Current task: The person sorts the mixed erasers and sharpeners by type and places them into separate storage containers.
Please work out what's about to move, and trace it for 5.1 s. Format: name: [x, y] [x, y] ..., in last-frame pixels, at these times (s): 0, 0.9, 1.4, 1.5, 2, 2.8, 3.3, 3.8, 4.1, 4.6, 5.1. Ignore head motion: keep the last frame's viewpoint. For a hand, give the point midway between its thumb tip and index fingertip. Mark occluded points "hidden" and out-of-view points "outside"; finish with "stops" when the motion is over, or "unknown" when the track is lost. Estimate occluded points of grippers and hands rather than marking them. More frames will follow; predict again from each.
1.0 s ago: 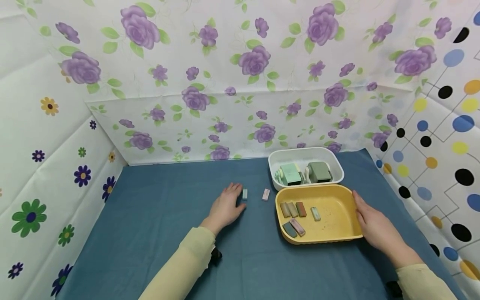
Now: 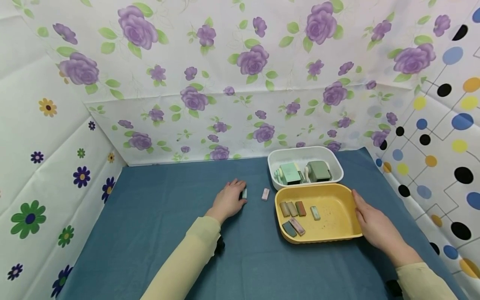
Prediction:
light blue eraser: [245, 193] [245, 195] [245, 195] [245, 195] [246, 195] [247, 197] [246, 196] [246, 195] [248, 194] [265, 197] [289, 208]
left hand: [244, 190] [245, 193] [244, 194] [244, 194] [244, 194] [244, 194] [244, 196] [244, 197] [248, 194] [264, 194] [288, 206]

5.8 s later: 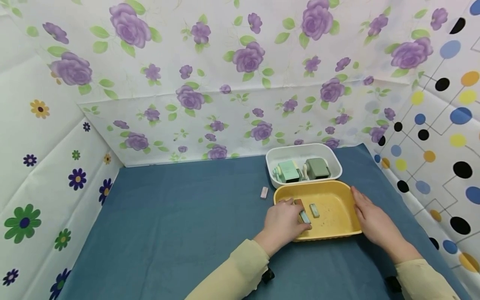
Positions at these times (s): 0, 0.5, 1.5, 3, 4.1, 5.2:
left hand: [303, 217] [302, 219] [303, 221] [295, 209] [258, 191] [266, 190]

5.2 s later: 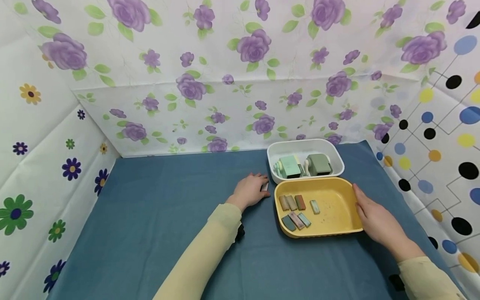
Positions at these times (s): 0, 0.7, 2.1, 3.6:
pale pink eraser: [265, 187] [265, 189] [264, 192] [292, 205]
left hand: [267, 186] [266, 189] [266, 192] [291, 207]

